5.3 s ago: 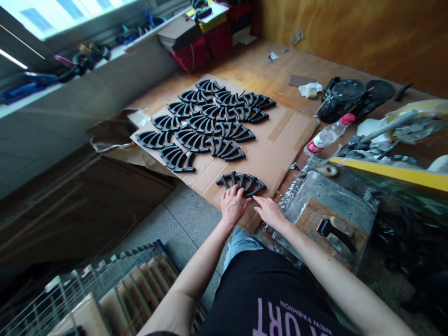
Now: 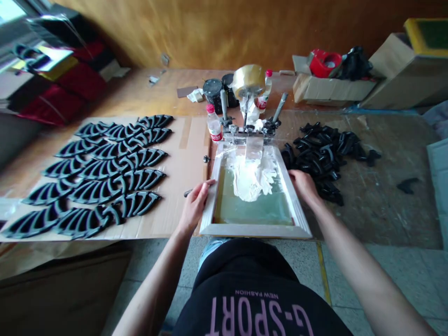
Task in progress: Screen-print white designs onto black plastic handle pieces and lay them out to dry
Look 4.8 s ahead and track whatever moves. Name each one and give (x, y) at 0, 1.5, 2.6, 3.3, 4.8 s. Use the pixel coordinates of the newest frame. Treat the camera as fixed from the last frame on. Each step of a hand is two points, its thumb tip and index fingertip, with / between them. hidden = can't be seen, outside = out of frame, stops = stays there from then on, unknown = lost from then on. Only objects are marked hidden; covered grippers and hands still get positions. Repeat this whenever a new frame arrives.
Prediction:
hinged screen-printing frame: (252, 188) (269, 149) (265, 132) (250, 189) (264, 159)
black plastic handle: hidden (253, 188) (185, 204) stops
black plastic handle: hidden hidden (295, 174) hidden (250, 188)
left hand: (208, 185)/(214, 182) (186, 144)/(205, 143) (193, 192)/(190, 198) (210, 190)/(213, 184) (189, 144)/(207, 145)

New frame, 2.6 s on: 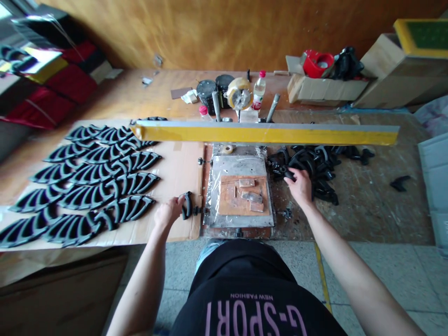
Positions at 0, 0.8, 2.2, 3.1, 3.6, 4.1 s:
hinged screen-printing frame: (259, 133) (245, 190) (256, 161) (257, 135) (257, 135) (247, 188)
black plastic handle: (288, 175) hidden (242, 191) (169, 214) (168, 213) (163, 211)
black plastic handle: hidden hidden hidden (280, 173) (248, 189) hidden
left hand: (188, 195)/(185, 201) (203, 193)/(207, 186) (177, 148)/(198, 148) (177, 211)/(178, 219) (183, 165)/(189, 165) (199, 180)/(206, 177)
right hand: (286, 177)/(286, 169) (279, 172)/(280, 169) (278, 155)/(278, 158) (284, 174)/(282, 174) (257, 190)/(248, 185) (284, 165)/(280, 157)

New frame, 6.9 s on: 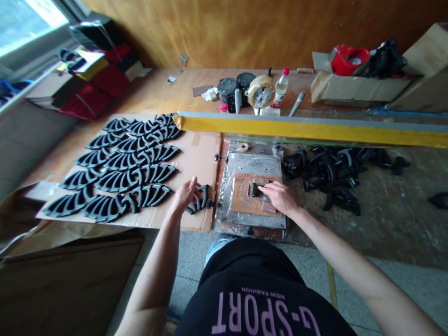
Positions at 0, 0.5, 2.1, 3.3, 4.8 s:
hinged screen-printing frame: (294, 131) (265, 188) (280, 153) (268, 145) (268, 145)
black plastic handle: (260, 190) hidden (260, 191) (168, 215) (174, 202)
bunch of black plastic handles: hidden hidden hidden (182, 202) (183, 188)
left hand: (196, 178)/(201, 185) (212, 174)/(224, 173) (203, 139)/(220, 142) (179, 209)/(188, 218) (186, 205)/(189, 206)
right hand: (269, 189)/(261, 185) (293, 176)/(292, 173) unknown

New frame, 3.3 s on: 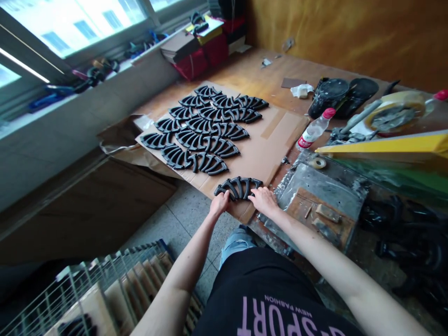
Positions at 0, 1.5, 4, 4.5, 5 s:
black plastic handle: (222, 191) (229, 182) hidden hidden hidden
bunch of black plastic handles: (240, 188) (242, 175) (287, 114) stops
left hand: (229, 190)/(232, 201) (237, 190)/(237, 191) (243, 182)/(240, 182) unknown
right hand: (248, 197)/(250, 193) (239, 188)/(243, 181) unknown

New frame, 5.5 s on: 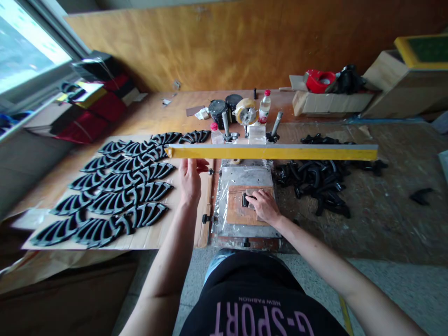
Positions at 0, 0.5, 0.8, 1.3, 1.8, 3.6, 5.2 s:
hinged screen-printing frame: (266, 151) (250, 200) (250, 200) (250, 200) (260, 164) (253, 200) (265, 154)
small ink squeegee: (257, 134) (257, 134) (248, 199) (249, 204) (251, 144) stops
black plastic handle: (249, 200) hidden hidden hidden (189, 203) stops
left hand: (191, 156)/(204, 156) (219, 201)/(216, 192) (221, 202)/(219, 194) (222, 201)/(218, 194) (194, 155)/(211, 159) (214, 195)/(218, 191) (203, 162)/(217, 162)
right hand: (251, 202)/(245, 199) (265, 175)/(268, 158) (256, 199)/(252, 201) (251, 207)/(247, 205) (278, 177)/(279, 178) (286, 179)/(281, 173) (260, 196)/(265, 196)

